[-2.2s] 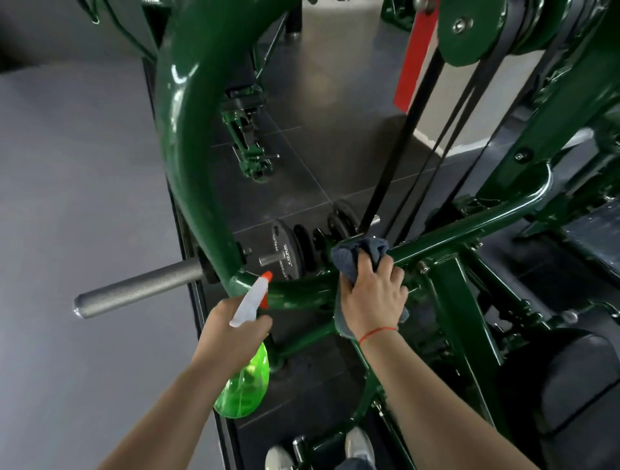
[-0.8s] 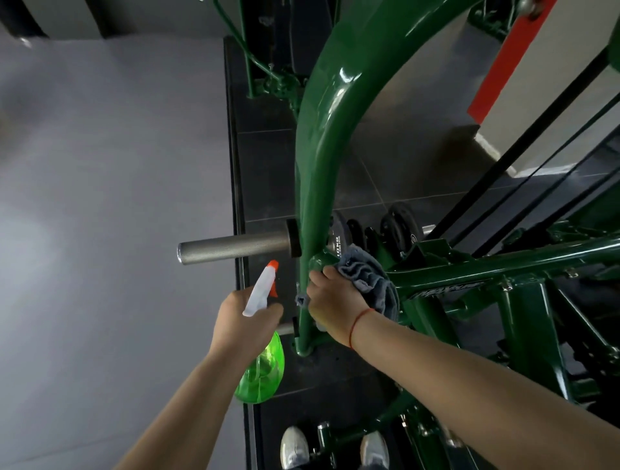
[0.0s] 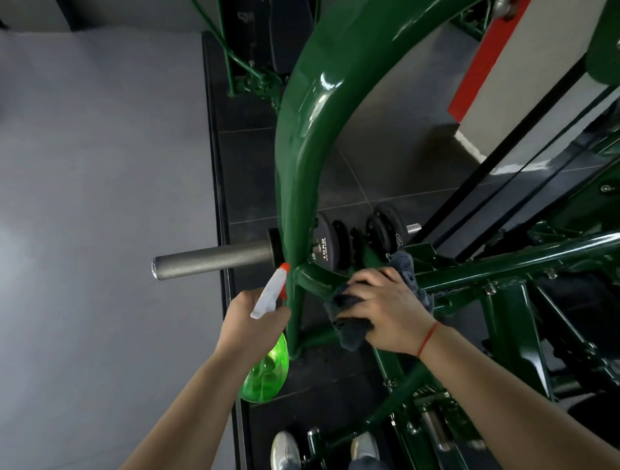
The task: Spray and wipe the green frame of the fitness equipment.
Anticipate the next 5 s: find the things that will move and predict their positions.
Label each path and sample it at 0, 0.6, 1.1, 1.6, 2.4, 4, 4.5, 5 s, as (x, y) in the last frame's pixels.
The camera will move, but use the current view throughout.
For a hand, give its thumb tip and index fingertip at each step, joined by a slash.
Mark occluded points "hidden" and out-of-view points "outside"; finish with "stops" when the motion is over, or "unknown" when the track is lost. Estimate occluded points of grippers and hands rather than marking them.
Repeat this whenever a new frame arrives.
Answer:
green spray bottle: (266, 349) (272, 341) (285, 343) (328, 333) (346, 326) (311, 330) (266, 338) (274, 355)
blue-gray cleaning cloth: (376, 300) (349, 282) (365, 278) (393, 287) (462, 291) (382, 323) (314, 323) (339, 328)
left hand: (277, 311)/(273, 296) (287, 304)/(296, 300) (296, 311)/(294, 315) (335, 298)/(359, 281) (360, 296)/(350, 297) (336, 303)/(324, 304) (283, 308)/(293, 308) unknown
right hand: (369, 337)/(341, 321) (315, 249)/(324, 257) (342, 259)/(345, 256) (355, 259)/(381, 268) (447, 292)/(476, 287) (407, 307)/(393, 312) (339, 303)/(318, 294) unknown

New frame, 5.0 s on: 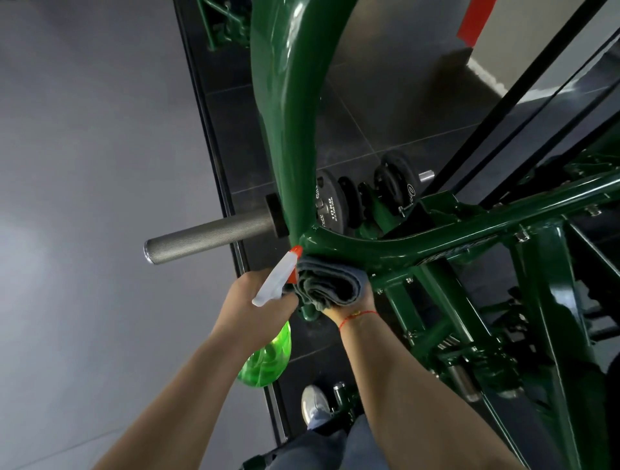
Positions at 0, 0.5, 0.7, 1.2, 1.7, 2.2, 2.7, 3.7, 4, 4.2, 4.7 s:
green spray bottle: (287, 334) (298, 350) (341, 348) (409, 362) (405, 395) (414, 376) (418, 365) (426, 453) outside outside outside
blue-gray cleaning cloth: (354, 295) (384, 299) (446, 299) (477, 315) (439, 278) (489, 308) (467, 285) (509, 364) (505, 425) outside outside

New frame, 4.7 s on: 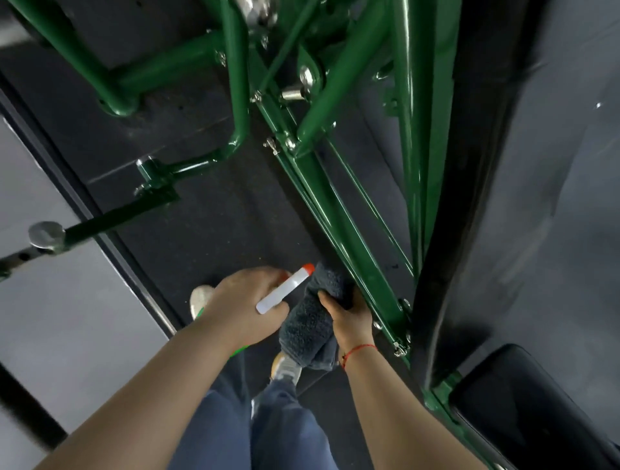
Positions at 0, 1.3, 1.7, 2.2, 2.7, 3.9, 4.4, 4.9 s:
green spray bottle: (237, 320) (313, 273) (299, 256) (322, 266) (326, 270) (321, 271) (315, 273) (306, 261)
blue-gray cleaning cloth: (313, 323) (380, 324) (359, 280) (366, 303) (365, 297) (378, 328) (356, 295) (325, 267)
left hand: (282, 297)/(285, 301) (334, 286)/(335, 285) (323, 264)/(321, 263) (338, 266)/(341, 261) (345, 265)/(352, 264) (339, 270)/(340, 270) (331, 272)/(333, 273) (325, 257)/(326, 255)
right hand: (320, 292)/(336, 281) (380, 320)/(400, 318) (348, 267)/(363, 261) (369, 290)/(377, 286) (374, 279)/(375, 289) (385, 340)/(379, 334) (367, 306)/(362, 295) (341, 264)/(332, 255)

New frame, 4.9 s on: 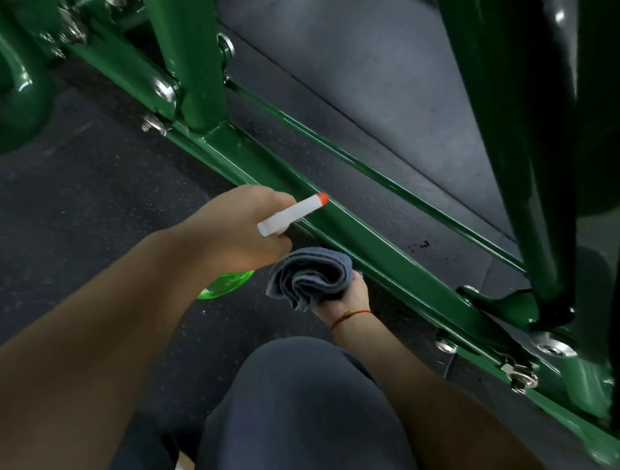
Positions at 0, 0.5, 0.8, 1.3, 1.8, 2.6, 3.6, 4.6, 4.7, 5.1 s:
green spray bottle: (242, 260) (220, 223) (177, 241) (119, 262) (21, 263) outside outside (16, 226) (19, 224) (0, 239)
blue-gray cleaning cloth: (310, 276) (360, 245) (353, 262) (294, 220) (322, 238) (216, 161) (226, 182) (256, 187) (268, 195) (222, 177)
left hand: (280, 235)/(280, 229) (259, 195)/(245, 191) (216, 204)/(210, 202) (153, 199)/(156, 178) (127, 162)/(148, 99) outside (5, 159)/(2, 133) (34, 158)/(30, 132) (37, 157)/(33, 131) (15, 170)/(8, 145)
right hand: (335, 259)/(313, 250) (363, 213)/(384, 200) (322, 263)/(354, 232) (278, 225)/(281, 183) (310, 244)/(309, 201) (201, 166)/(195, 125) (201, 192)/(191, 176) (244, 173)/(247, 183) (257, 183)/(261, 190) (196, 161)/(214, 134)

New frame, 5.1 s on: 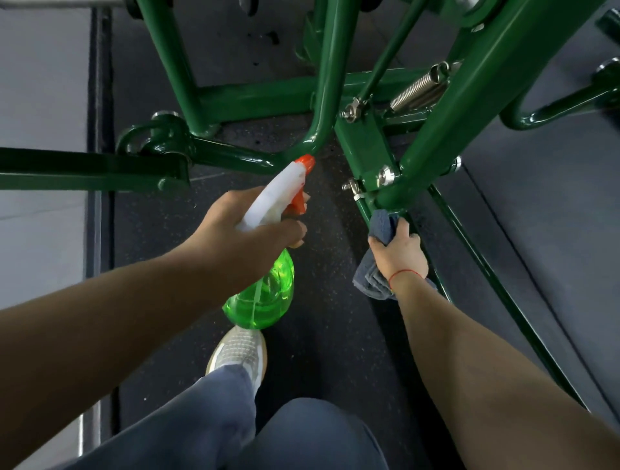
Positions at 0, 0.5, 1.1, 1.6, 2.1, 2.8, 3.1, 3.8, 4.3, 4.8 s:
green spray bottle: (264, 264) (273, 289) (196, 296) (195, 27) (250, 30) (197, 25) (167, 6) (151, 3) (166, 6) (190, 24)
blue-gray cleaning cloth: (383, 260) (423, 342) (430, 343) (424, 38) outside outside outside (353, 6) outside outside
left hand: (304, 224)/(311, 207) (328, 234)/(330, 223) (351, 154)/(332, 109) outside outside outside outside outside outside outside
right hand: (372, 237)/(399, 222) (405, 337)/(437, 300) (431, 320)/(470, 296) outside outside (336, 7)/outside outside (290, 42)/(300, 29) outside outside

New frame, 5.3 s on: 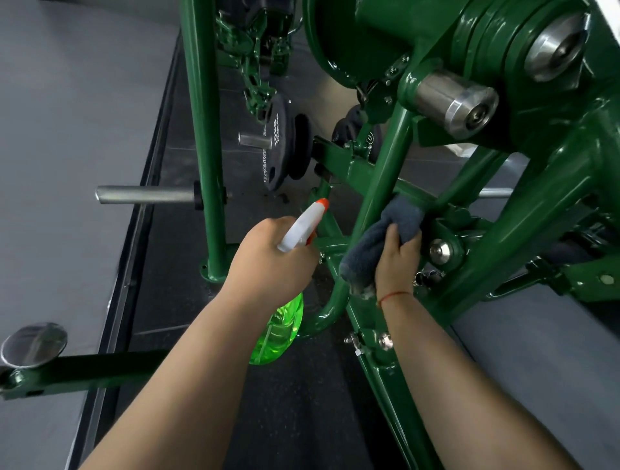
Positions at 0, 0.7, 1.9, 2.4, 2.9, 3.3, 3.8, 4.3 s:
green spray bottle: (277, 302) (291, 295) (272, 299) (262, 297) (246, 294) (244, 296) (222, 295) (208, 302)
blue-gray cleaning cloth: (378, 244) (392, 207) (352, 290) (289, 349) (365, 230) (341, 317) (328, 317) (279, 332)
left hand: (307, 243)/(295, 250) (316, 247)/(305, 252) (300, 259)/(294, 256) (291, 250)/(284, 247) (273, 240)/(270, 237) (269, 241)/(263, 241) (246, 244)/(247, 241) (229, 255)/(225, 255)
right hand: (391, 225)/(397, 219) (410, 173)/(393, 179) (376, 264)/(380, 252) (310, 333)/(315, 350) (366, 253)/(355, 214) (316, 331)/(314, 306) (306, 286)/(316, 286) (263, 299)/(265, 309)

